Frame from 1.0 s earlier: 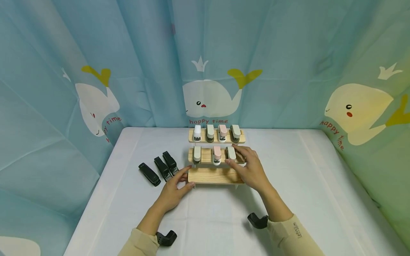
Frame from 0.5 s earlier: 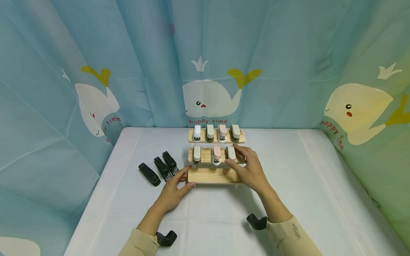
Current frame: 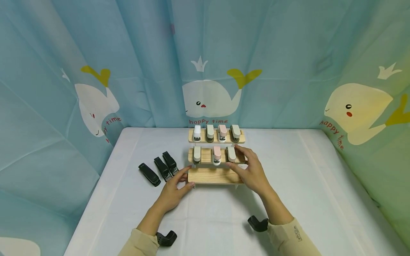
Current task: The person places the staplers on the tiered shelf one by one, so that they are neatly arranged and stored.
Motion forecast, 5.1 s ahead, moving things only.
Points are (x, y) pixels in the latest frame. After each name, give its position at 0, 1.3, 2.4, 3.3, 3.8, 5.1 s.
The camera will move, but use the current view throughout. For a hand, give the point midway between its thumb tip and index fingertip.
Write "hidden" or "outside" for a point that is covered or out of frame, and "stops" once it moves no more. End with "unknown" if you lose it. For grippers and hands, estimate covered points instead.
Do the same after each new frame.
left hand: (200, 176) (200, 175) (200, 175) (200, 175) (197, 174) (179, 158)
right hand: (239, 155) (252, 166) (248, 174) (245, 176) stops

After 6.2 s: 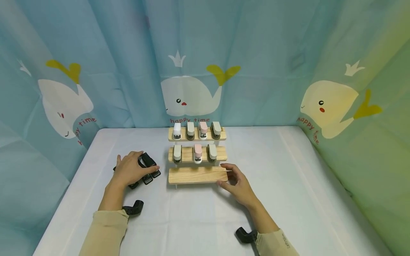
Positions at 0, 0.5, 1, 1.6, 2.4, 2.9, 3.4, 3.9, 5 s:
black stapler: (150, 162) (149, 163) (149, 160) (153, 158) (164, 160) (176, 167) (189, 176) (197, 183) (198, 184)
left hand: (158, 159) (158, 160) (157, 157) (162, 156) (173, 159) (187, 166) (199, 177) (210, 184) (210, 184)

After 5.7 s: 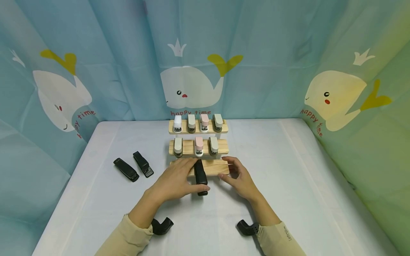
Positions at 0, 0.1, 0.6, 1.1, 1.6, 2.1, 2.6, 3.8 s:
black stapler: (201, 176) (201, 176) (202, 174) (202, 173) (202, 172) (205, 170) (207, 169) (213, 169)
left hand: (211, 172) (211, 171) (211, 170) (209, 169) (211, 170) (213, 169) (215, 169) (219, 168)

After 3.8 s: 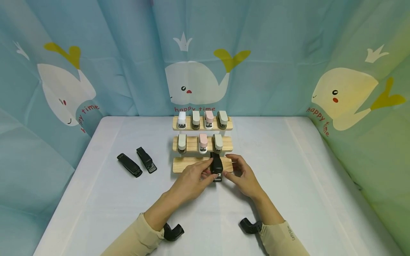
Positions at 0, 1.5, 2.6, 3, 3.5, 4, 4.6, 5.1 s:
black stapler: (147, 160) (147, 160) (147, 160) (146, 160) (147, 160) (146, 159) (152, 159) (160, 164)
left hand: (223, 166) (191, 169) (156, 156) (152, 156) (153, 156) (153, 156) (159, 155) (169, 160)

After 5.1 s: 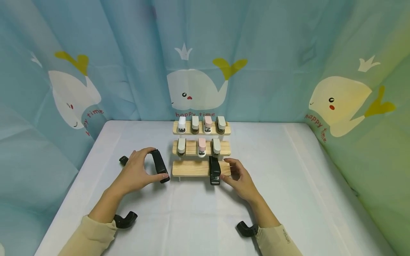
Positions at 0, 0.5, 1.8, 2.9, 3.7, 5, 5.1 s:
black stapler: (160, 165) (172, 173) (192, 180) (200, 175) (200, 172) stops
left hand: (169, 162) (181, 169) (203, 177) (209, 170) stops

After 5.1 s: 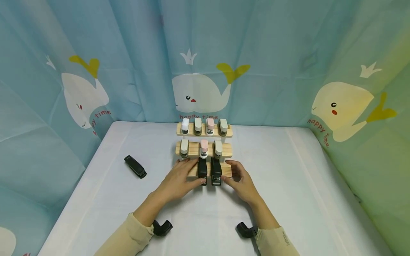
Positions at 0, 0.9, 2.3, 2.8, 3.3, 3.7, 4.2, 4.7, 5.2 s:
left hand: (209, 168) (186, 174) (136, 164) (141, 165) (143, 165) (143, 165) (142, 164) (142, 163) (146, 161)

